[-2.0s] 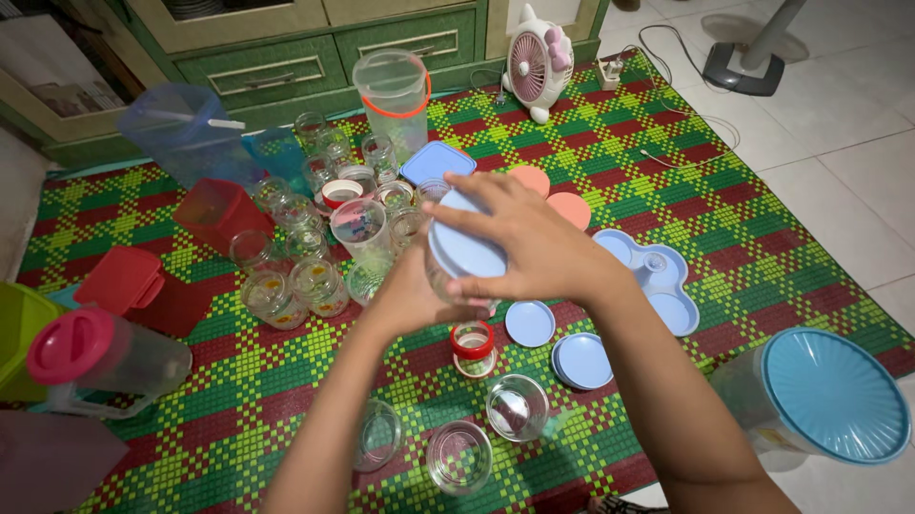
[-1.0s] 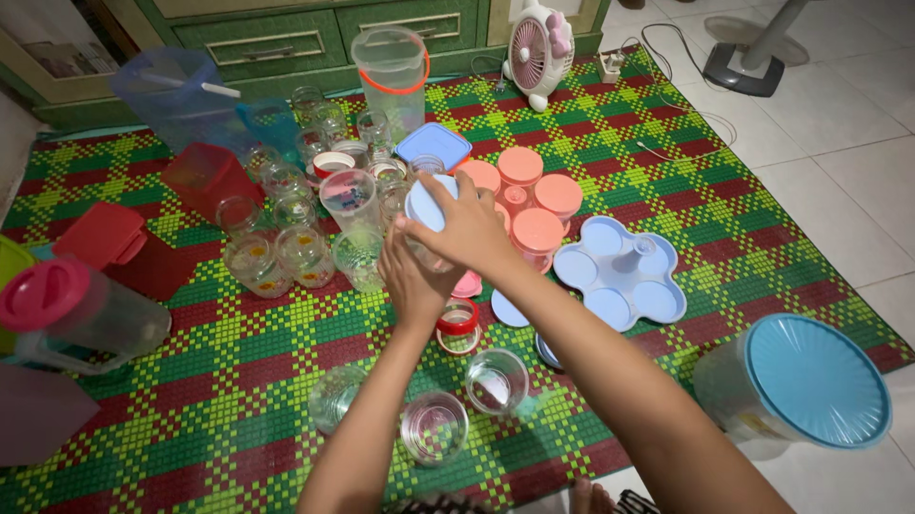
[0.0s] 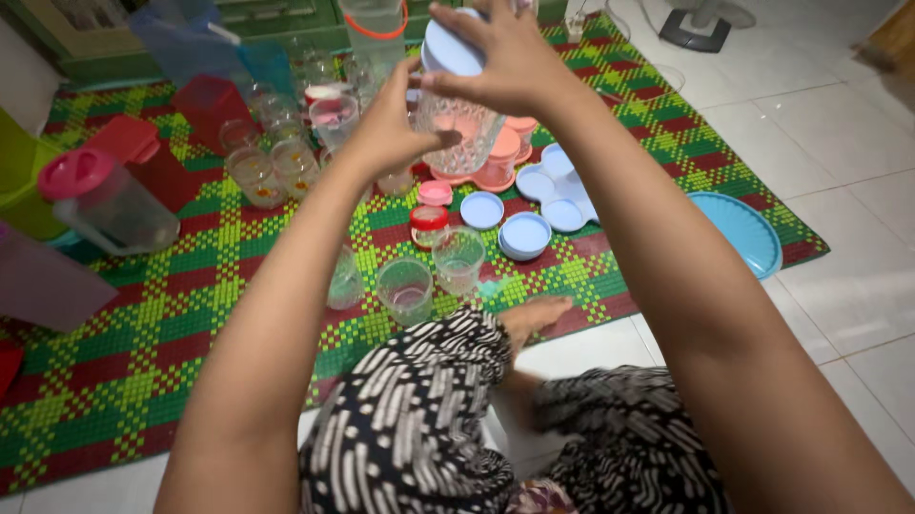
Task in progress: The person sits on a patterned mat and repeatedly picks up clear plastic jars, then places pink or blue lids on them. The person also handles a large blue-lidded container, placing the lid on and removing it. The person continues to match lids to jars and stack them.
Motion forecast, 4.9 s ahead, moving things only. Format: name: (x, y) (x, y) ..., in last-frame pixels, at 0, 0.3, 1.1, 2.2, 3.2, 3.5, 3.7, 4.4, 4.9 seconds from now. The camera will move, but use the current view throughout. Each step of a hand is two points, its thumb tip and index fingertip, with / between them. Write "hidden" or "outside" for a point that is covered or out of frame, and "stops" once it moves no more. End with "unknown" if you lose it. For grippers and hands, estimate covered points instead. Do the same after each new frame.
clear textured plastic jar: (460, 121) (438, 111) (413, 132) (414, 148) (415, 155) (406, 162) (404, 158) (414, 164) (414, 154)
round light blue jar lid: (457, 46) (434, 39) (416, 97) (412, 98) (415, 104) (408, 110) (405, 113) (415, 115) (412, 109)
left hand: (453, 145)/(419, 57) (455, 143)/(421, 36) (442, 152)/(407, 94) (429, 164)/(409, 110) (428, 185)/(395, 119) (426, 193)/(401, 119) (432, 185)/(397, 116) (440, 182)/(384, 142) (438, 177)/(394, 114)
right hand: (431, 93)/(437, 12) (416, 92)/(404, 3) (399, 133)/(386, 80) (406, 147)/(380, 87) (411, 141)/(395, 90) (407, 157)/(376, 94) (401, 156)/(375, 98) (394, 143)/(403, 92) (411, 154)/(387, 93)

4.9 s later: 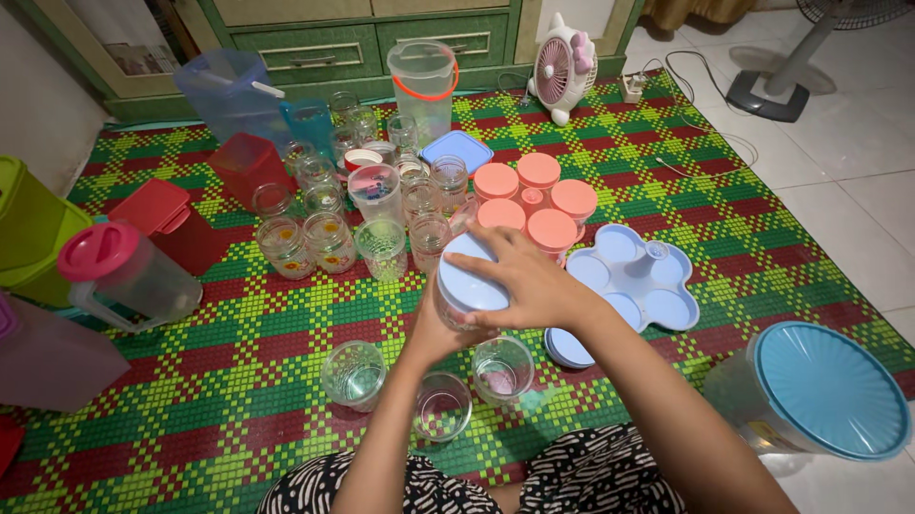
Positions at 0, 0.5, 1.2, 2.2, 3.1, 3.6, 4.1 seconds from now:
clear textured plastic jar: (469, 303) (468, 292) (464, 263) (483, 300) (485, 279) (564, 262) (639, 301)
round light blue jar lid: (475, 273) (473, 257) (476, 225) (487, 261) (497, 248) (581, 226) (649, 281)
left hand: (497, 334)/(448, 252) (502, 312)/(441, 256) (493, 301)/(446, 212) (518, 313)/(451, 268) (518, 301)/(467, 234) (570, 291)/(541, 239) (532, 405)/(510, 328)
right hand: (471, 324)/(448, 254) (449, 287)/(456, 228) (447, 273)/(448, 195) (451, 279)/(461, 227) (463, 295)/(462, 221) (544, 258)/(572, 203) (611, 289)/(653, 274)

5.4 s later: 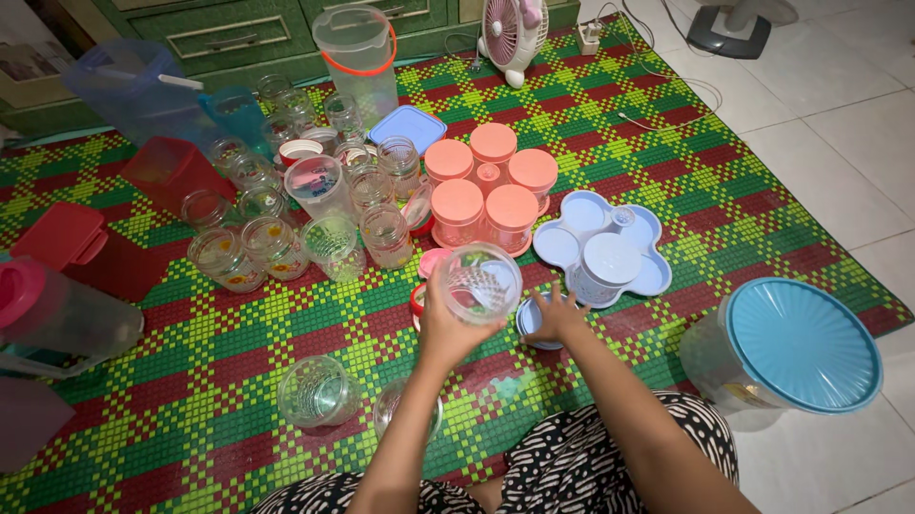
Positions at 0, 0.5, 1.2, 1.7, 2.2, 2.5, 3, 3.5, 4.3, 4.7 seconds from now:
clear textured plastic jar: (478, 287) (492, 288) (549, 298) (534, 294) (503, 311) (501, 300) (492, 306) (493, 316) (469, 287) (489, 318)
round light blue jar lid: (542, 321) (563, 308) (574, 241) (556, 261) (518, 289) (513, 268) (501, 282) (505, 291) (480, 256) (498, 289)
left hand: (504, 323)/(440, 257) (520, 328)/(453, 258) (587, 335)/(512, 248) (567, 320)/(513, 225) (535, 340)/(511, 252) (548, 310)/(478, 236) (531, 315)/(463, 249) (512, 348)/(482, 240) (501, 277)/(435, 248) (512, 342)/(475, 252)
right hand: (521, 343)/(531, 289) (536, 311)/(558, 267) (568, 270)/(616, 239) (554, 328)/(548, 228) (520, 345)/(464, 273) (489, 309)/(470, 231) (467, 297)/(476, 217) (520, 365)/(460, 267) (423, 288)/(475, 209) (521, 358)/(451, 261)

